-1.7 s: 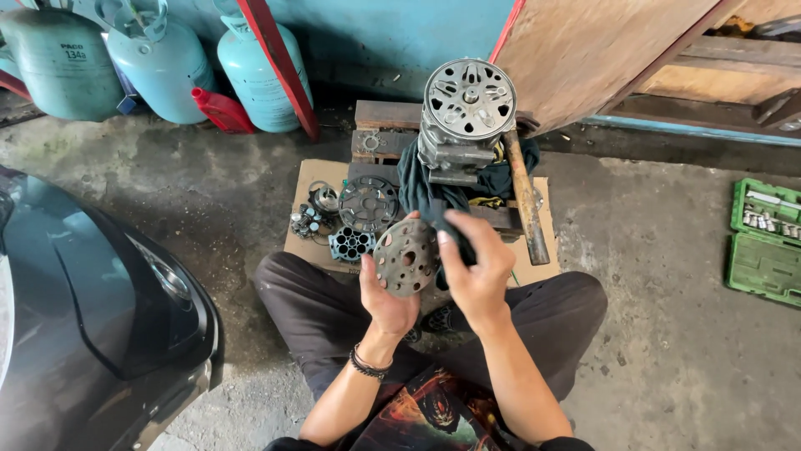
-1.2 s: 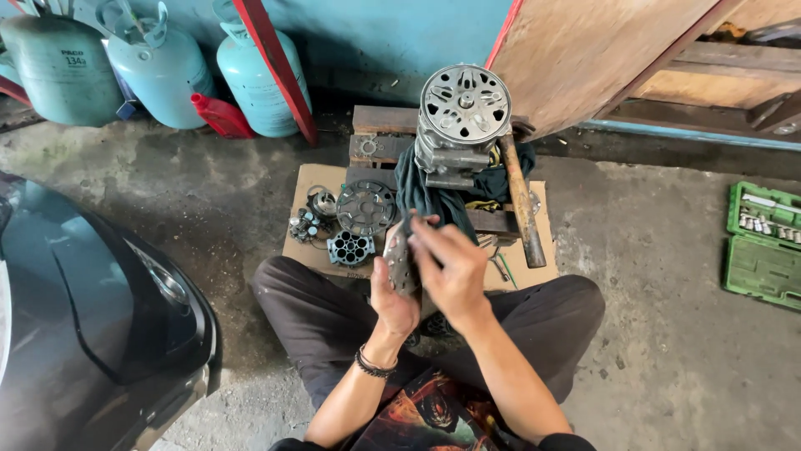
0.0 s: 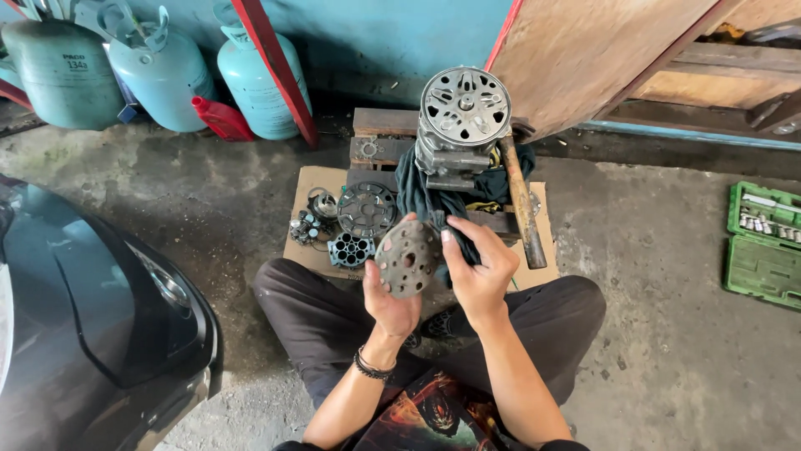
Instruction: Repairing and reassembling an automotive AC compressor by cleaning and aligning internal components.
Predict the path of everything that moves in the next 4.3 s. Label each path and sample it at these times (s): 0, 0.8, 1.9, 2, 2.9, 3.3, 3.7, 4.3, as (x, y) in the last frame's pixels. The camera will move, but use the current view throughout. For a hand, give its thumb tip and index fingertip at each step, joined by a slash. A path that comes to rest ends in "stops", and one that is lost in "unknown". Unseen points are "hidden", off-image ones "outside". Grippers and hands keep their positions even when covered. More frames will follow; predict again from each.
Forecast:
round perforated metal valve plate: (408, 259) (396, 246) (384, 240) (384, 244) (394, 255) stops
small dark piece of sandpaper: (453, 236) (431, 258) (411, 270) (443, 258) (430, 268) (427, 265) (435, 257) (432, 250)
left hand: (366, 264)/(405, 220) (351, 252)/(396, 202) (335, 244)/(376, 194) (332, 249)/(376, 199) (343, 260)/(391, 209) (345, 263)/(391, 215) stops
right hand: (446, 229)/(444, 220) (424, 254)/(416, 243) (412, 283)/(401, 277) (433, 265)/(425, 263) (424, 267)/(415, 254) (422, 267)/(416, 258) (429, 248)/(424, 245) (426, 244)/(419, 241)

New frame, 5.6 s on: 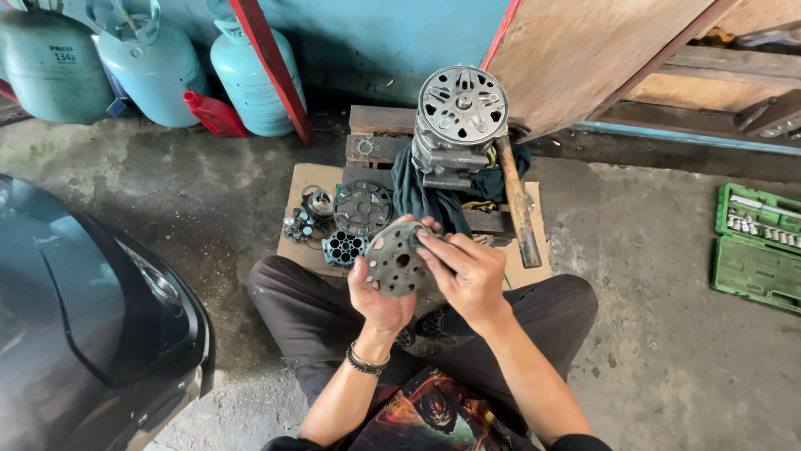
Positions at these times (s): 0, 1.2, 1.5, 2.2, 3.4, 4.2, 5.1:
round perforated metal valve plate: (400, 259) (412, 264) (413, 264) (419, 254) (420, 253) (425, 260) (411, 248)
small dark piece of sandpaper: (423, 242) (436, 242) (436, 241) (418, 279) (434, 258) (432, 267) (463, 255)
left hand: (356, 259)/(411, 215) (374, 263)/(418, 223) (374, 264)/(421, 231) (348, 259)/(419, 214) (373, 248)/(423, 210) (385, 248)/(431, 215) (355, 244)/(408, 203)
right hand: (424, 246)/(418, 240) (427, 230)/(424, 228) (428, 227)/(421, 225) (417, 288)/(406, 281) (427, 253)/(425, 250) (414, 254)/(410, 252) (434, 250)/(437, 241)

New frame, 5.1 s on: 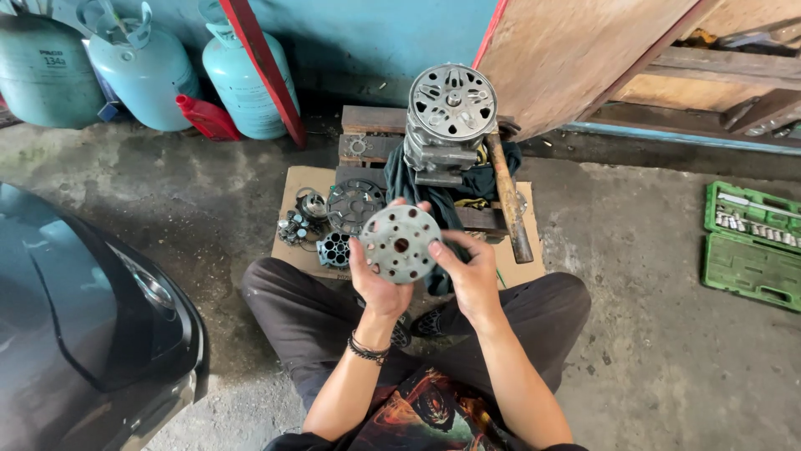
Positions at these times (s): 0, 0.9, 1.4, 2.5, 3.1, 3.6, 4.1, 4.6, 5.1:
round perforated metal valve plate: (400, 244) (397, 245) (405, 245) (404, 256) (407, 264) (412, 252) (406, 261) (396, 251) (393, 257)
small dark piece of sandpaper: (453, 251) (396, 266) (388, 259) (419, 253) (427, 242) (405, 270) (421, 259) (407, 286) (418, 279)
left hand: (345, 242)/(397, 200) (345, 236)/(390, 197) (359, 242)/(409, 205) (357, 249)/(410, 206) (378, 265)/(417, 217) (369, 254)/(414, 211) (367, 257)/(411, 216) (346, 246)/(386, 209) (348, 253)/(386, 218)
right hand: (424, 246)/(427, 238) (397, 287)/(384, 264) (390, 270)/(383, 267) (413, 257)/(405, 251) (419, 233)/(416, 233) (396, 268)/(398, 272) (410, 249)/(408, 251) (403, 288)/(401, 286) (405, 274)/(406, 275)

